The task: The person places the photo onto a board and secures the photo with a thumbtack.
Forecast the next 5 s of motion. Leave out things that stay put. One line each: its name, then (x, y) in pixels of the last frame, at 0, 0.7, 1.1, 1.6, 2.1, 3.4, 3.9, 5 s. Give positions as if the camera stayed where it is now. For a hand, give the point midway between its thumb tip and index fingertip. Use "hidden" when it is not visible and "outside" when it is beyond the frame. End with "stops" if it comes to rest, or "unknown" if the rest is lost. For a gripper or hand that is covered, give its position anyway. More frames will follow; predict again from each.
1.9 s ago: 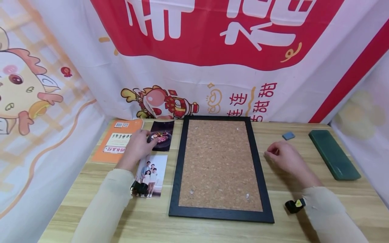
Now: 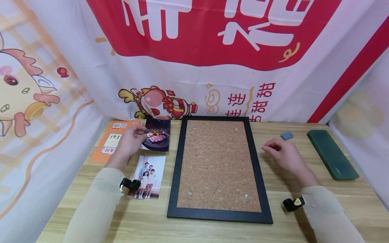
dark photo of a steak dish: (156, 136) (167, 132) (177, 132) (187, 135) (194, 134) (214, 137) stops
small metal thumbtack: (263, 148) (263, 141) (260, 138) (253, 135) (246, 134) (230, 130) (225, 125) (215, 123)
left hand: (144, 131) (154, 130) (164, 129) (174, 130) (181, 131) (202, 134) stops
right hand: (260, 147) (260, 141) (257, 138) (251, 136) (243, 135) (228, 131) (223, 127) (213, 123)

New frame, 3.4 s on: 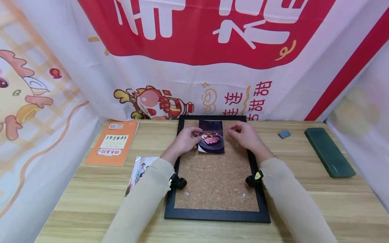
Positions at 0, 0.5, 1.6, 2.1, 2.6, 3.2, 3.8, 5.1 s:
small metal thumbtack: (227, 130) (222, 125) (212, 123) stops
left hand: (199, 134) (201, 134) (201, 136) (201, 136) (201, 136) (201, 136) (200, 136) (177, 141)
right hand: (225, 130) (220, 126) (210, 123) (209, 122) (209, 123) (210, 123) (212, 123) (240, 140)

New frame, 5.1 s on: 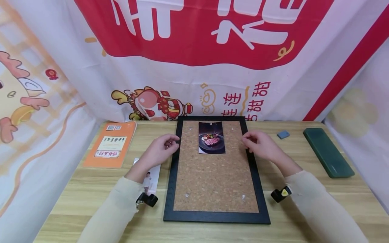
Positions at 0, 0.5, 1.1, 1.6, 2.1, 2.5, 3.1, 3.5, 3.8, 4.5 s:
family portrait photo: (150, 179) (150, 179) (150, 179) (142, 181) (140, 181) (141, 181) (139, 180) (140, 176) (148, 173) (179, 170)
left hand: (176, 142) (163, 147) (149, 156) (140, 161) (137, 162) (135, 166) (129, 160) (128, 155) (134, 153) (159, 151)
right hand: (239, 140) (250, 145) (260, 150) (266, 153) (270, 155) (272, 155) (275, 156) (275, 157) stops

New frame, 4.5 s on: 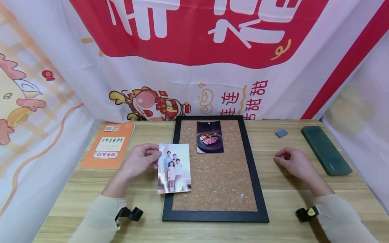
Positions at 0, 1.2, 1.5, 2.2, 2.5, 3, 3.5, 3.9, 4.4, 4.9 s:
family portrait photo: (174, 168) (205, 174) (208, 174) (210, 177) stops
left hand: (158, 151) (189, 156) (192, 158) (195, 161) stops

